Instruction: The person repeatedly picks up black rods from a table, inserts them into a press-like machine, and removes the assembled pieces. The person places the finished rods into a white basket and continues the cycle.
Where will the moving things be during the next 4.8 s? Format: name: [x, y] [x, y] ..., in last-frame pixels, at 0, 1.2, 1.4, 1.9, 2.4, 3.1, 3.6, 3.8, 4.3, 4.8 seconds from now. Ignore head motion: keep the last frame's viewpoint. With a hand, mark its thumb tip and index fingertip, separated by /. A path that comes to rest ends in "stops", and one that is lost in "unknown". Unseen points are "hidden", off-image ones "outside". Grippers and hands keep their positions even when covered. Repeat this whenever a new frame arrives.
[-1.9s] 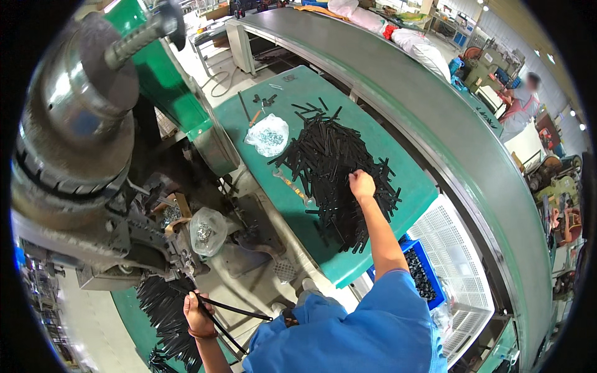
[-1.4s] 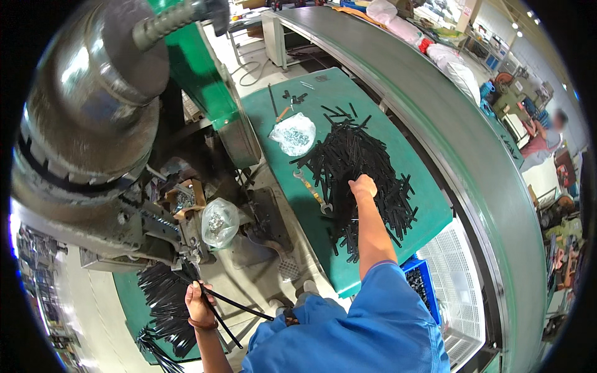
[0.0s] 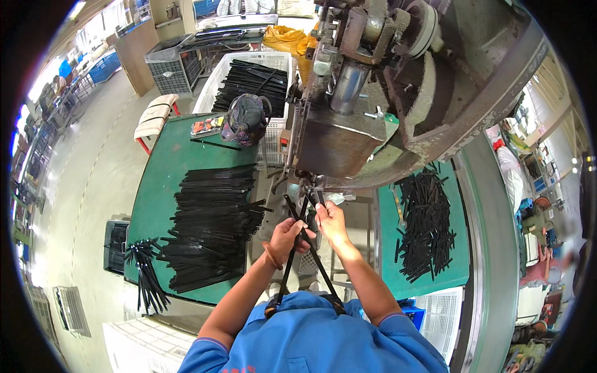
crossed pair of long black rods: [299, 224] [291, 230] [261, 237] [256, 255] [286, 252] [284, 250] [312, 230] [314, 231] [266, 245] [275, 245]
short black strip: [314, 202] [318, 205] [281, 206] [268, 220] [301, 219] [300, 219] [341, 208] [342, 208] [284, 213] [294, 217]
short black strip: [321, 199] [338, 231] [314, 212] [294, 211] [294, 211] [295, 210] [292, 214] [292, 214] [302, 203] [296, 205]
left hand: [301, 221]/[305, 227] [293, 228]/[298, 231] [260, 233]/[267, 235] [254, 252]/[261, 253] [285, 251]/[292, 252] [283, 248]/[291, 250] [314, 229]/[319, 233] [316, 230]/[320, 233] [265, 242]/[272, 244] [275, 244]/[281, 246]
right hand: [318, 203]/[319, 213] [341, 230]/[333, 236] [313, 207]/[308, 218] [325, 197]/[326, 192] [326, 173]/[327, 167] [301, 194]/[305, 201] [338, 232]/[328, 239] [337, 230]/[333, 230] [308, 200]/[311, 195] [309, 194]/[313, 196]

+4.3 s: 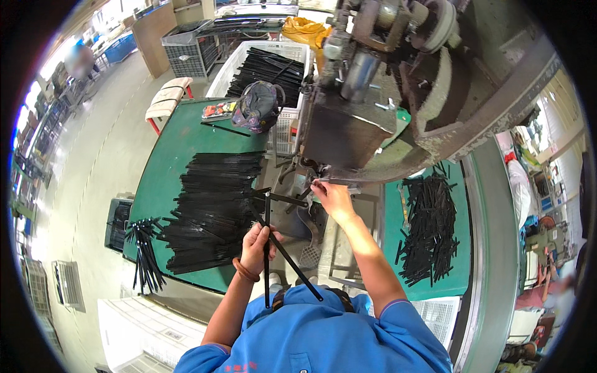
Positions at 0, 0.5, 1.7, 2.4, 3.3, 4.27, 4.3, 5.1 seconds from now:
crossed pair of long black rods: [267, 230] [276, 231] [320, 217] [322, 214] [186, 279] [145, 260] [145, 259] hidden
short black strip: [288, 200] [298, 205] [349, 203] [351, 194] [174, 251] hidden hidden hidden
short black strip: [307, 191] [301, 193] [296, 196] [295, 193] [151, 280] hidden hidden hidden
crossed pair of long black rods: hidden hidden hidden hidden hidden [237, 222] [237, 221] [293, 241]
left hand: [266, 228]/[273, 230] [276, 231]/[282, 233] [323, 216]/[326, 222] [323, 212]/[327, 218] [192, 282]/[190, 269] [147, 249]/[143, 243] [149, 249]/[145, 244] [282, 249]/[285, 258]
right hand: [314, 189]/[317, 185] [315, 183]/[319, 186] [327, 247]/[323, 243] [328, 246]/[322, 242] [257, 240]/[251, 230] [245, 220]/[246, 221] [246, 220]/[246, 223] [342, 195]/[343, 188]

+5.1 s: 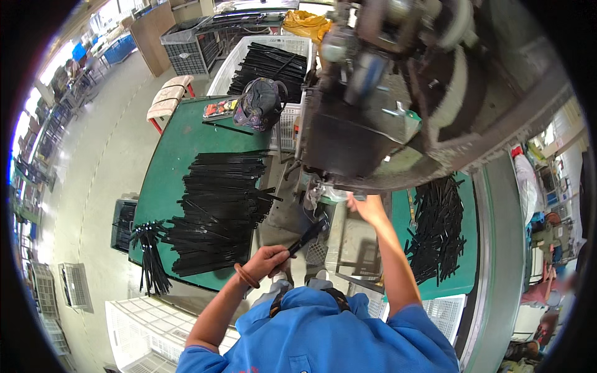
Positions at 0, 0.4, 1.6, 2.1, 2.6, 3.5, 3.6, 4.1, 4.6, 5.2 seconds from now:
crossed pair of long black rods: [298, 245] [303, 233] [311, 226] [315, 229] [312, 220] [312, 217] [314, 217] [307, 220] [303, 220] [293, 219]
left hand: [286, 254]/[290, 262] [309, 213]/[316, 220] [316, 208]/[318, 214] [311, 210]/[313, 216] [308, 220]/[313, 219] [308, 218]/[311, 220] [310, 217]/[313, 218] [306, 213]/[312, 218] [302, 215]/[304, 221] [292, 214]/[295, 221]
right hand: [347, 197]/[348, 189] [332, 166]/[336, 155] [329, 182]/[329, 182] [325, 206]/[324, 208] [319, 197]/[322, 200] [324, 217]/[326, 221] [326, 215]/[329, 220] [316, 249]/[321, 251] [322, 194]/[323, 192] [306, 184]/[311, 186]

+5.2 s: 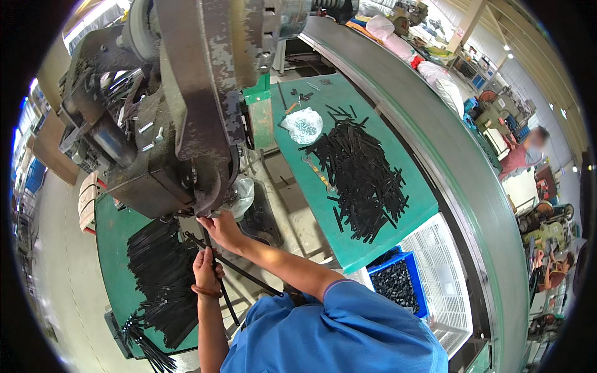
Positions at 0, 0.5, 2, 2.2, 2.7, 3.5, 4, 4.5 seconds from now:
crossed pair of long black rods: [210, 253] [213, 251] [217, 251] [216, 248] [218, 246] [216, 246] [198, 265] [196, 279]
short black strip: hidden hidden [256, 217] [229, 222] [226, 223] [223, 225] [200, 235] [197, 251]
short black strip: hidden hidden hidden hidden hidden [276, 245] [236, 235] [216, 225]
left hand: [206, 248]/[213, 253] [207, 247]/[214, 251] [214, 248]/[220, 252] [215, 247]/[220, 250] [217, 244]/[225, 247] [217, 244]/[223, 249] [196, 261]/[204, 263] [194, 277]/[200, 277]
right hand: [199, 218]/[205, 216] [275, 188]/[277, 189] [270, 218]/[278, 221] [239, 225]/[247, 228] [237, 225]/[247, 231] [283, 246]/[285, 253] [242, 250]/[245, 249] [220, 234]/[224, 238]

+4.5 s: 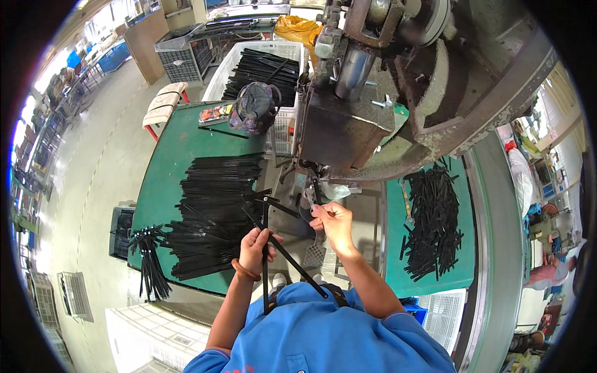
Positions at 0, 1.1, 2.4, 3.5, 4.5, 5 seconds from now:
crossed pair of long black rods: [266, 233] [264, 236] [325, 217] [321, 216] [172, 283] [144, 268]
short black strip: [284, 208] [284, 207] [347, 200] [348, 196] [172, 255] hidden
short black strip: [317, 196] [312, 190] [304, 202] [301, 198] [152, 277] hidden
left hand: [265, 230]/[272, 233] [266, 231]/[272, 235] [323, 226]/[330, 218] [320, 224]/[330, 220] [179, 284]/[181, 268] [143, 261]/[138, 257]
right hand: [316, 205]/[316, 211] [318, 178]/[317, 183] [334, 247]/[332, 230] [332, 249]/[333, 229] [253, 275]/[247, 273] [229, 235]/[225, 227]

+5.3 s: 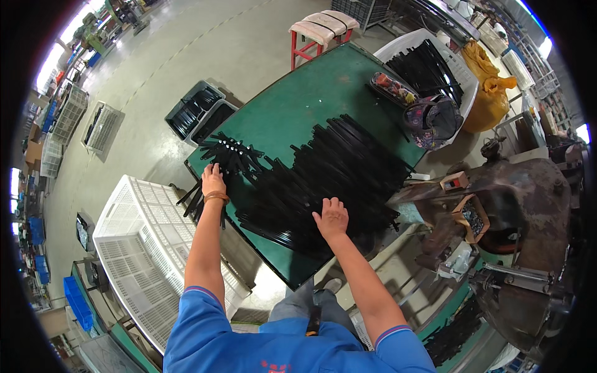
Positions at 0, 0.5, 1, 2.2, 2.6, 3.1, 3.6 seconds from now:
long black rod: hidden hidden [285, 230] [378, 276] [362, 295] [379, 299] [416, 291]
long black rod: hidden [326, 183] [322, 184] [404, 293] [396, 294] [373, 304] [419, 292]
left hand: [221, 174]/[217, 164] [277, 230]/[275, 219] [294, 240]/[291, 228] [381, 275]/[382, 271] [368, 290]/[375, 282] [377, 298]/[380, 295] [433, 282]/[432, 276]
right hand: [318, 214]/[326, 203] [329, 203]/[333, 199] [330, 205]/[334, 201] [405, 304]/[404, 298] [397, 302]/[396, 296] [413, 301]/[413, 295] [448, 235]/[455, 230]

